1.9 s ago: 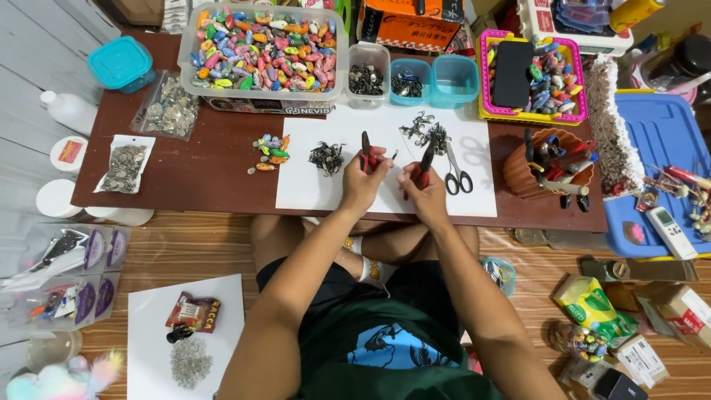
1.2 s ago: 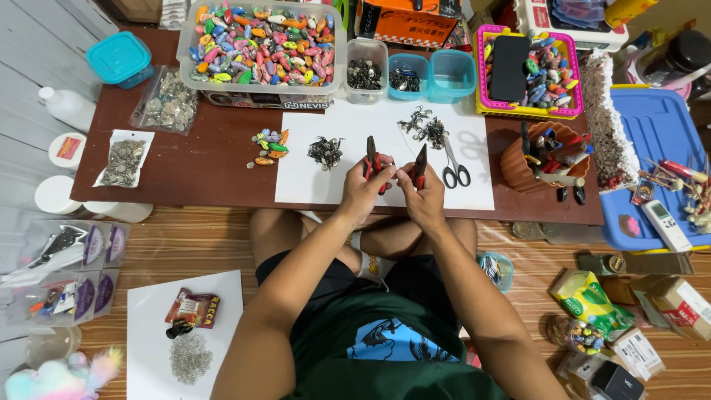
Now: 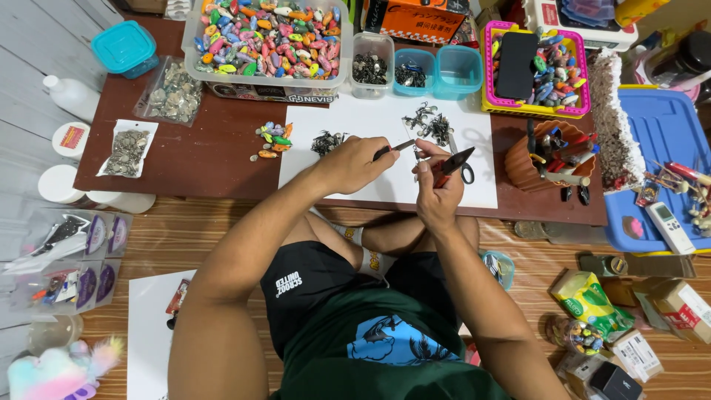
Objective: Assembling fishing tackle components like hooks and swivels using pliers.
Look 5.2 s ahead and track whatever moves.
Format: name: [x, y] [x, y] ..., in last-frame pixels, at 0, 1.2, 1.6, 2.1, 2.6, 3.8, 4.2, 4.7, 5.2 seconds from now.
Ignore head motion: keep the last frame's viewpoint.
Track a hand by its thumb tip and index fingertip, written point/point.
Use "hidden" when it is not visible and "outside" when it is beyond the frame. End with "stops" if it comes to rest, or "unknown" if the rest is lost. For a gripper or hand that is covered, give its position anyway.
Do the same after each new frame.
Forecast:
small red-handled pliers: [388, 151] [385, 147] [368, 133] [364, 132] [364, 133] [366, 140] [365, 139] [356, 131] [361, 137]
red-handled long-nose pliers: [447, 169] [443, 166] [425, 158] [409, 168] [393, 180] stops
fishing hook with swivel: [417, 152] [410, 152] [393, 140] [387, 138] [388, 139] [390, 142] [389, 141] [379, 138] [384, 141]
left hand: [394, 156]/[382, 169] [392, 148]/[371, 155] [376, 138]/[355, 141] [371, 133]/[352, 137] [372, 134]/[354, 139] [377, 140]/[359, 145] [376, 139]/[358, 145] [365, 132]/[346, 137] [370, 139]/[351, 143]
right hand: [424, 161]/[424, 165] [415, 160]/[415, 160] [414, 171]/[415, 145] [405, 181]/[406, 147] [392, 194]/[398, 151] [403, 182]/[406, 147] [401, 181]/[403, 145] [397, 192]/[402, 153] [399, 187]/[400, 149]

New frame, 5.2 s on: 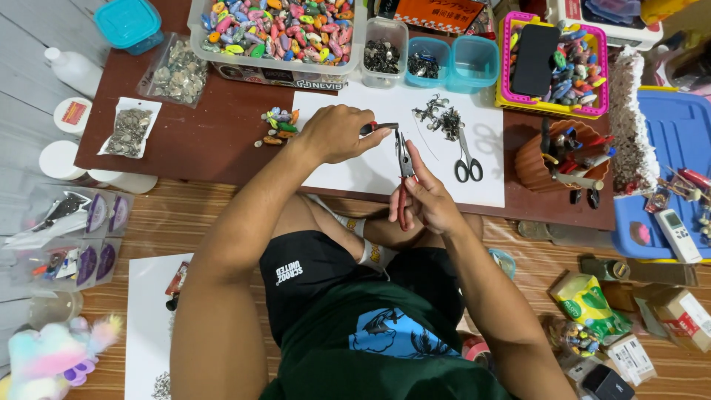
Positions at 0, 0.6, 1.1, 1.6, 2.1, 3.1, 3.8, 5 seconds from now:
small red-handled pliers: [373, 127] [372, 130] [369, 121] [368, 122] [332, 118] [417, 110] [446, 104] [443, 101]
red-handled long-nose pliers: [405, 173] [408, 167] [421, 171] [419, 172] [438, 139] [460, 139] [461, 135] [457, 139]
fishing hook with swivel: [397, 132] [393, 127] [394, 128] [390, 131] [352, 126] hidden hidden hidden
left hand: [382, 129]/[362, 132] [381, 129]/[359, 138] [379, 122]/[359, 130] [377, 124]/[357, 127] [343, 119]/[322, 124] [422, 117]/[417, 113] [441, 113]/[446, 98] [442, 108]/[445, 100]
right hand: [409, 180]/[412, 140] [400, 188]/[401, 133] [420, 186]/[421, 138] [417, 186]/[421, 139] [429, 152]/[435, 126] [448, 149]/[458, 127] [450, 145]/[452, 132] [447, 148]/[448, 135]

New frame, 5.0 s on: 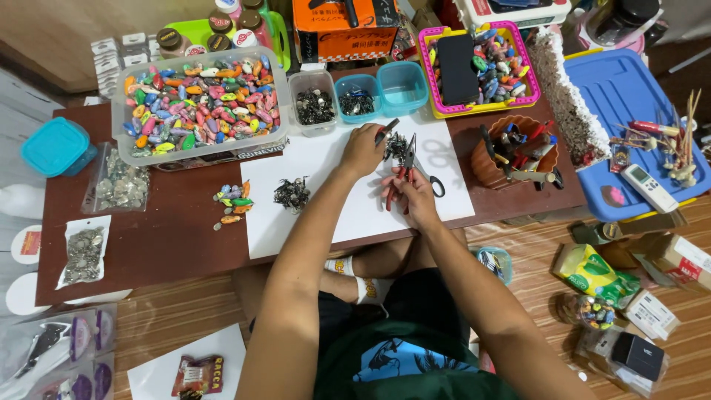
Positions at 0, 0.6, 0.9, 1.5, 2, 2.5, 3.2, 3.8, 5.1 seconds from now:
small red-handled pliers: [382, 134] [342, 161] [337, 173] [342, 177] [343, 185] [341, 187] [350, 193] [348, 202] [315, 188]
red-handled long-nose pliers: [404, 170] [405, 167] [405, 168] [403, 170] [403, 169] [396, 174] [409, 194] [413, 205] [373, 223]
fishing hook with swivel: hidden [369, 170] [364, 180] [366, 182] [366, 189] [364, 197] [377, 191] [375, 197] [340, 188]
left hand: [384, 142]/[385, 133] [367, 168]/[360, 165] [363, 181]/[355, 176] [362, 186]/[357, 179] [357, 192]/[358, 187] [355, 197]/[357, 185] [350, 197]/[354, 209] [351, 204]/[347, 210] [322, 191]/[307, 197]
right hand: [398, 180]/[395, 169] [397, 180]/[394, 167] [397, 180]/[395, 169] [395, 180]/[394, 168] [395, 181]/[394, 168] [383, 184]/[383, 173] [385, 193]/[386, 195] [383, 200]/[386, 204] [374, 234]/[369, 196]

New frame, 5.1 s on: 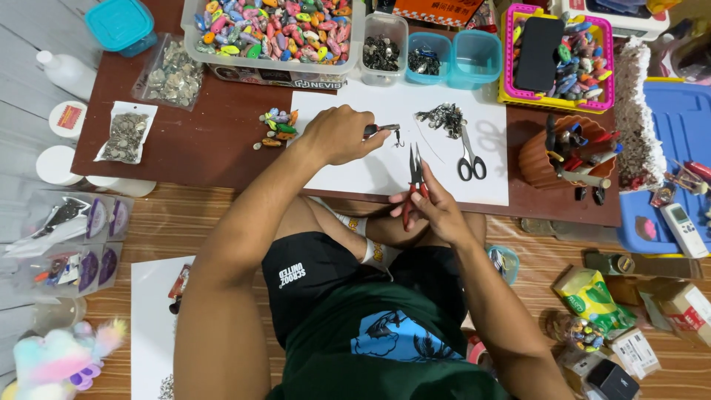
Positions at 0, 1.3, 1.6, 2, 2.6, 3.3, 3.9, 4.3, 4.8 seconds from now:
small red-handled pliers: [374, 130] [378, 135] [376, 134] [372, 127] [373, 131] [370, 130] [368, 133] [361, 129] [320, 124]
red-handled long-nose pliers: [417, 183] [407, 176] [405, 174] [403, 183] [410, 182] [407, 180] [406, 179] [407, 175] [417, 150]
fishing hook with swivel: [399, 137] [401, 139] [399, 136] [395, 134] [394, 141] [392, 139] [390, 139] [385, 137] [343, 125]
left hand: [382, 134]/[362, 138] [385, 139]/[368, 141] [384, 138]/[367, 141] [380, 129]/[362, 133] [379, 134]/[361, 137] [377, 134]/[358, 136] [377, 135]/[357, 138] [368, 132]/[349, 138] [332, 124]/[314, 130]
right hand: [415, 194]/[420, 156] [408, 181]/[415, 145] [404, 178]/[413, 142] [401, 194]/[412, 153] [413, 187]/[414, 150] [411, 183]/[408, 148] [400, 195]/[396, 144] [403, 192]/[401, 140] [414, 164]/[408, 135]

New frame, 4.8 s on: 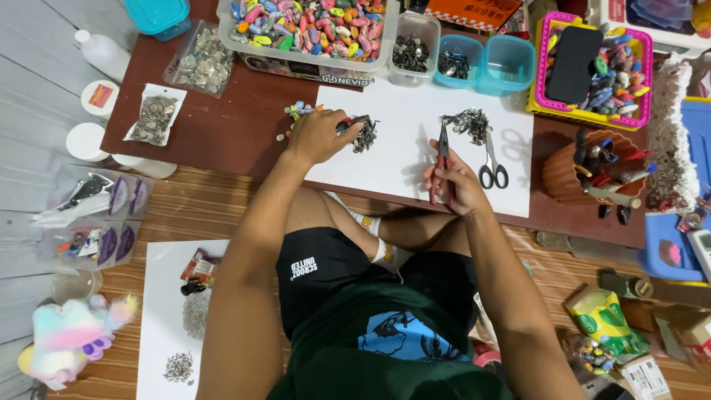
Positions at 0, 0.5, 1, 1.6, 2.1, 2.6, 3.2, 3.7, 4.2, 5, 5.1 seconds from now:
small red-handled pliers: [347, 123] [337, 118] [408, 131] [401, 134] [445, 120] [465, 128] stops
red-handled long-nose pliers: [442, 157] [448, 156] [451, 154] [458, 157] [466, 157] stops
left hand: [359, 125]/[340, 129] [348, 121]/[333, 123] [413, 131]/[419, 134] [413, 140]/[415, 139] [451, 131]/[450, 121] [468, 134]/[463, 123] [463, 131]/[469, 122] [460, 128]/[468, 117] [459, 130]/[463, 119] stops
right hand: [438, 171]/[434, 140] [445, 166]/[440, 138] [448, 162]/[440, 148] [456, 159]/[453, 151] [458, 159]/[459, 155] [459, 165]/[459, 159] stops

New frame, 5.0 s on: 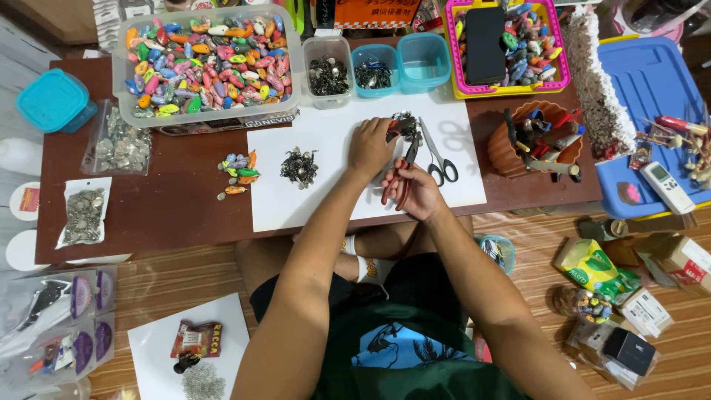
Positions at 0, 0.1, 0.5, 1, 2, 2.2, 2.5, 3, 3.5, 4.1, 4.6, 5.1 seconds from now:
small red-handled pliers: [394, 128] [395, 128] [380, 119] [387, 122] [384, 114] [385, 116] [385, 122] [379, 120] [390, 125] [389, 124] [373, 117] [365, 114]
left hand: [395, 136]/[392, 122] [393, 136]/[391, 123] [387, 123]/[382, 115] [389, 129]/[386, 119] [380, 128]/[378, 124] [380, 128]/[380, 119] [384, 131]/[383, 121] [384, 126]/[380, 115] [386, 132]/[386, 123] [387, 131]/[386, 124] [383, 125]/[382, 121] [379, 121]/[376, 116]

